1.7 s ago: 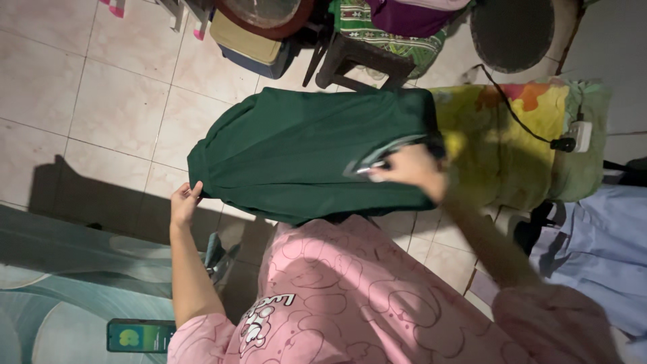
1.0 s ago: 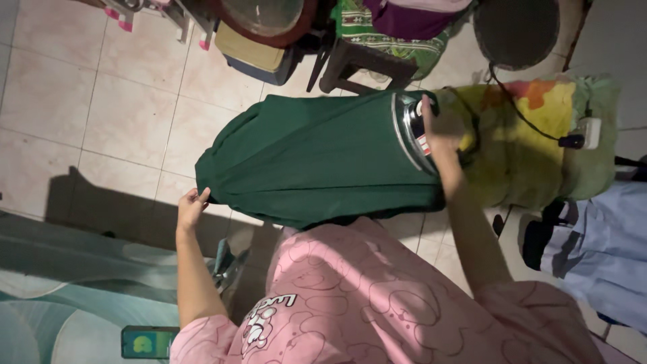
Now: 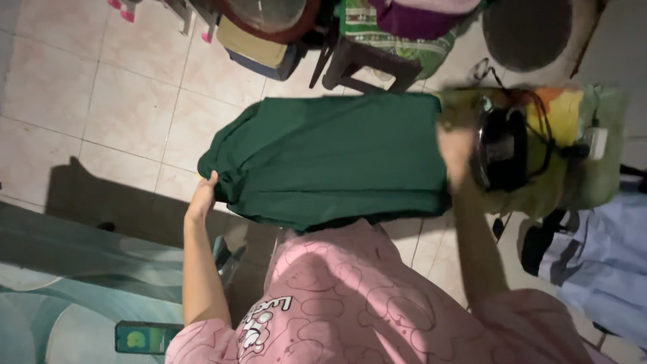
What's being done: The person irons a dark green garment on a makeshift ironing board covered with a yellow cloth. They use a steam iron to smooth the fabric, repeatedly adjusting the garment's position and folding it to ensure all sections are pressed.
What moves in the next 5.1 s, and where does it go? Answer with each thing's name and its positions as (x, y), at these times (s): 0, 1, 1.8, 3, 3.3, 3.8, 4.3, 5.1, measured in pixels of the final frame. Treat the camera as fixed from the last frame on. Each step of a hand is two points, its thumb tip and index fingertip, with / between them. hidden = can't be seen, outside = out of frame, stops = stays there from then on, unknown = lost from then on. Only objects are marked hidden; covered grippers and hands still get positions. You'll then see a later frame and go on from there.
dark green skirt: (326, 162) (331, 172) (333, 149) (325, 155) (325, 153) (322, 153) (319, 152) (316, 156)
left hand: (216, 168)/(223, 182) (217, 193)/(223, 184) (204, 146)/(192, 135) (221, 191)/(217, 187) (226, 194)/(220, 186) (218, 186)/(205, 171) stops
right hand: (442, 110)/(463, 110) (459, 209)/(462, 207) (511, 71)/(510, 73) (456, 183)/(460, 174) (483, 192)/(467, 174) (454, 158)/(455, 149) (437, 124)/(444, 120) (437, 146)/(439, 122)

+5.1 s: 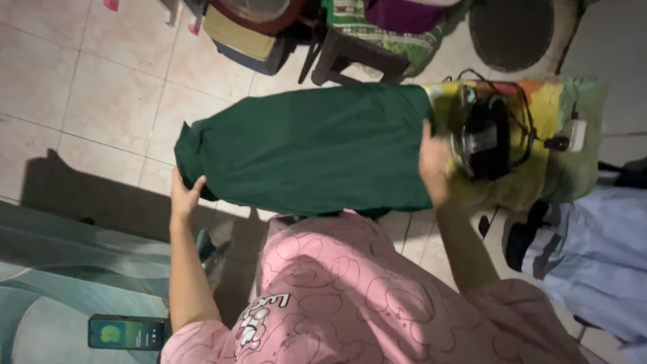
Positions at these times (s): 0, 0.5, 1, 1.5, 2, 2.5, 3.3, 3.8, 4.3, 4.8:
black and silver iron: (481, 134) (481, 134) (481, 134) (481, 134) (481, 134) (481, 134) (446, 114) (263, 157) (225, 174) (257, 167)
left hand: (205, 177)/(186, 161) (200, 160)/(190, 163) (191, 158)/(181, 151) (191, 166)/(184, 158) (191, 170)/(185, 163) (191, 174)/(187, 171) (189, 182)/(194, 180) (195, 183)/(200, 189) stops
right hand: (426, 142)/(430, 118) (398, 114)/(412, 99) (414, 67)/(422, 70) (426, 93)/(424, 91) (439, 94)/(448, 76) (392, 110)/(402, 86) (473, 75)/(474, 96) (259, 149)/(290, 141) (214, 173)/(250, 161) (255, 164)/(286, 152)

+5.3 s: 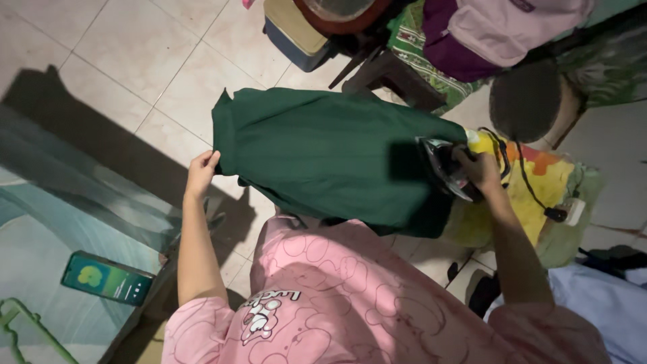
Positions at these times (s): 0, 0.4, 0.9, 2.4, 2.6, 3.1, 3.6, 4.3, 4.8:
black and silver iron: (453, 169) (367, 172) (363, 176) (475, 189) (493, 190) (380, 136) (380, 139) (451, 189) (507, 203)
left hand: (217, 153)/(219, 162) (220, 153)/(223, 161) (219, 152)/(216, 162) (219, 148)/(222, 151) (218, 143)/(219, 149) (217, 142)/(217, 146) (215, 140)/(213, 143) (214, 140)/(214, 144) (222, 125)/(218, 128)
right hand: (454, 152)/(459, 158) (345, 181)/(351, 168) (340, 180)/(364, 178) (474, 172)/(480, 185) (481, 175)/(486, 169) (344, 155)/(345, 145) (342, 136)/(364, 145) (411, 208)/(424, 200) (506, 181)/(509, 193)

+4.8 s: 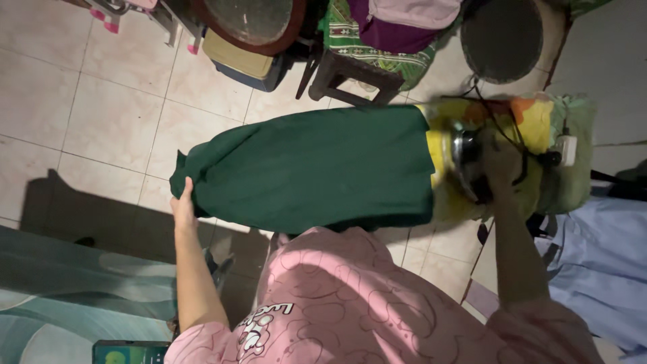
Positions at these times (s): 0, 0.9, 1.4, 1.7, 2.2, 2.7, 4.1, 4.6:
dark green skirt: (305, 170) (366, 157) (347, 158) (340, 156) (317, 160) (315, 161) (309, 162) (307, 161)
black and silver iron: (473, 165) (489, 142) stops
left hand: (187, 178)/(189, 180) (273, 148)/(268, 148) (227, 179)/(230, 172) (221, 168)/(227, 167) (195, 162)/(200, 164) (196, 177)/(200, 177) (185, 180)/(186, 175) (190, 186)/(188, 183)
right hand: (483, 135)/(493, 145) (521, 167)/(515, 162) (471, 216)/(472, 208) (441, 169)/(460, 154) (434, 115)/(446, 113) (436, 136)/(445, 133) (446, 128)/(450, 130) (432, 137)/(440, 135)

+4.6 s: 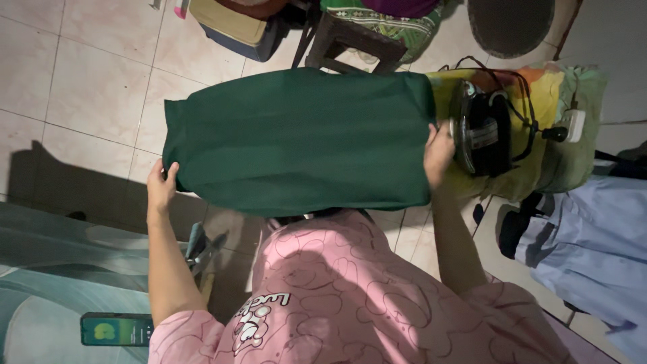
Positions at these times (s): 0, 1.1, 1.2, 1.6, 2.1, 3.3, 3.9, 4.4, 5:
dark green skirt: (301, 142) (300, 152) (299, 155) (297, 156) (300, 147) (310, 150) stops
black and silver iron: (483, 131) (472, 142) (465, 145) (398, 161) (328, 164) (227, 177) (221, 189) (242, 203) (263, 200)
left hand: (177, 162)/(175, 159) (169, 154)/(172, 156) (166, 156)/(171, 157) (170, 163)/(174, 166) (176, 166)/(182, 169) (201, 166)/(205, 168) (211, 176)/(212, 175) stops
right hand: (432, 122)/(441, 121) (499, 103)/(507, 91) (496, 109)/(500, 96) (411, 141)/(407, 134) (336, 149)/(350, 147) (230, 160)/(260, 150) (229, 181)/(248, 161) (254, 183)/(277, 168) (270, 176)/(296, 162)

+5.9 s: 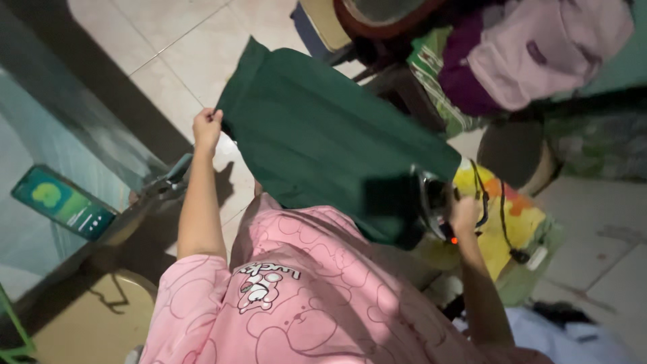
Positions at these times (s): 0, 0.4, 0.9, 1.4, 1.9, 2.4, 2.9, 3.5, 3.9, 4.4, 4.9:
dark green skirt: (334, 142) (339, 137) (343, 139) (349, 142) (357, 142) (368, 148) (370, 151) (368, 151) (370, 150) (366, 145) (359, 146)
black and silver iron: (435, 207) (420, 191) (410, 182) (378, 169) (358, 157) (342, 143) (337, 122) (353, 128) (393, 150) (421, 183) (443, 193)
left hand: (221, 111)/(220, 113) (221, 108)/(222, 110) (224, 106)/(225, 108) (228, 111)/(228, 112) (235, 112)/(234, 114) (251, 108)/(251, 109) (262, 92)/(255, 97) (264, 91)/(258, 96) (263, 92)/(257, 96) (261, 87)/(256, 92) (258, 84)/(250, 90)
right hand: (447, 185)/(449, 198) (422, 186)/(421, 172) (391, 177)/(408, 175) (358, 156)/(374, 164) (334, 147)/(351, 155) (312, 137)/(334, 139) (315, 95)/(330, 107) (345, 96)/(355, 117) (409, 124)/(408, 148) (408, 176)/(419, 186) (441, 176)/(443, 184)

